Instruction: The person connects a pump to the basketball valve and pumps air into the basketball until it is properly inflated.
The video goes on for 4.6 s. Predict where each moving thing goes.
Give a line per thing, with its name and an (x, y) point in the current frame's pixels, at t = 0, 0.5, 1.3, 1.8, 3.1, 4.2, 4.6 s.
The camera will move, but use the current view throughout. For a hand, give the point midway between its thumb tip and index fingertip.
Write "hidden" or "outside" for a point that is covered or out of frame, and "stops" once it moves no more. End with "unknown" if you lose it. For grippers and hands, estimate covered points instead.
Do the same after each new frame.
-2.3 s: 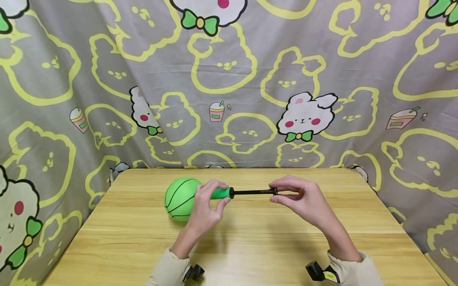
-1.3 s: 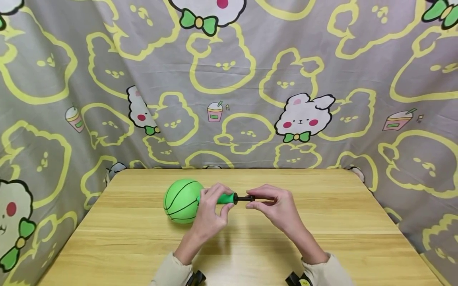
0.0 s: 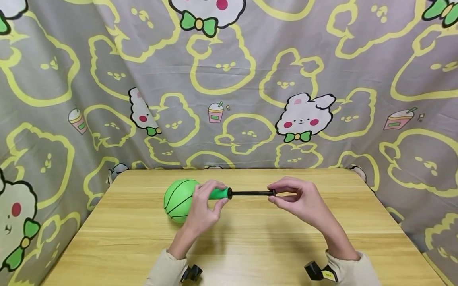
green and black hand pump: (224, 193) (226, 194) (232, 200) (234, 202) (225, 194) (232, 200) (233, 202)
left hand: (228, 195) (230, 196) (237, 204) (240, 206) (229, 196) (237, 203) (239, 205)
right hand: (271, 196) (267, 197) (248, 203) (247, 206) (271, 196) (245, 204) (246, 206)

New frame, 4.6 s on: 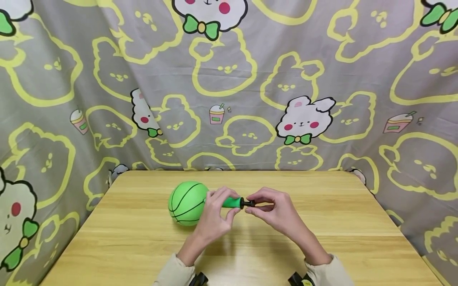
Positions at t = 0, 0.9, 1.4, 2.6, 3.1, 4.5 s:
green and black hand pump: (234, 203) (225, 195) (227, 197) (233, 201) (226, 195) (232, 202)
left hand: (240, 206) (229, 197) (230, 200) (238, 204) (230, 197) (240, 206)
right hand: (247, 207) (271, 199) (260, 200) (251, 206) (271, 198) (247, 206)

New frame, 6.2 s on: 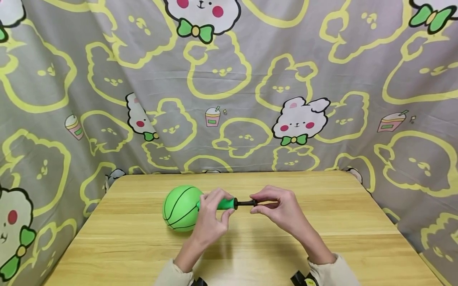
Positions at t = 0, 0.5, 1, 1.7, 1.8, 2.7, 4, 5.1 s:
right hand: (251, 206) (244, 208) (257, 204) (271, 199) (270, 200) (244, 209) (269, 198) (242, 205)

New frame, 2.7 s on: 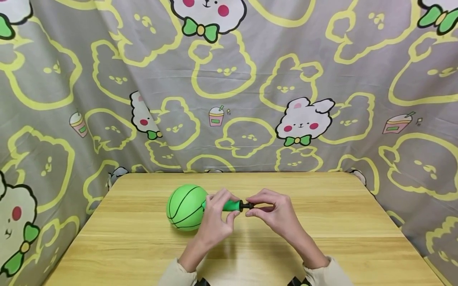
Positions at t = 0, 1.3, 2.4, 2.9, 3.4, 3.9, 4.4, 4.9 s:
green and black hand pump: (233, 206) (228, 200) (232, 203) (229, 200) (228, 199) (226, 200) (229, 202) (234, 204)
left hand: (239, 209) (232, 202) (237, 206) (234, 203) (232, 201) (231, 202) (236, 205) (240, 207)
right hand: (247, 209) (273, 199) (246, 206) (266, 204) (277, 201) (265, 200) (253, 204) (249, 208)

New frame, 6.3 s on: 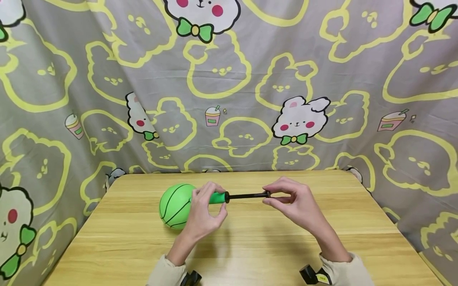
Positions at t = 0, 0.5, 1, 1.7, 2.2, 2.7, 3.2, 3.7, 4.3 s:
green and black hand pump: (221, 198) (220, 198) (225, 202) (225, 201) (221, 199) (224, 199) (225, 202) (229, 205) (229, 204)
left hand: (225, 201) (225, 202) (231, 206) (230, 205) (226, 203) (228, 203) (231, 206) (235, 210) (235, 209)
right hand: (265, 197) (254, 199) (244, 203) (256, 204) (270, 200) (267, 199) (256, 202) (246, 206) (259, 207)

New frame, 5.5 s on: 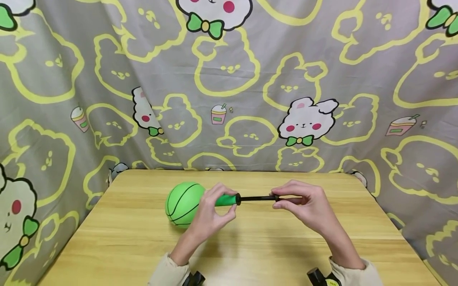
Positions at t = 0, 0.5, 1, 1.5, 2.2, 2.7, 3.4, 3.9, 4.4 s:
small green basketball: (186, 205) (187, 205) (189, 206) (191, 207) (188, 207) (187, 207) (189, 209) (189, 209) (197, 204)
green and black hand pump: (232, 199) (233, 202) (235, 204) (236, 204) (233, 201) (232, 199) (236, 204) (236, 205) (243, 201)
left hand: (237, 203) (240, 205) (243, 208) (244, 208) (237, 205) (236, 203) (244, 208) (243, 208) (206, 202)
right hand: (275, 201) (262, 203) (251, 206) (258, 208) (273, 204) (281, 201) (258, 205) (253, 207) (263, 203)

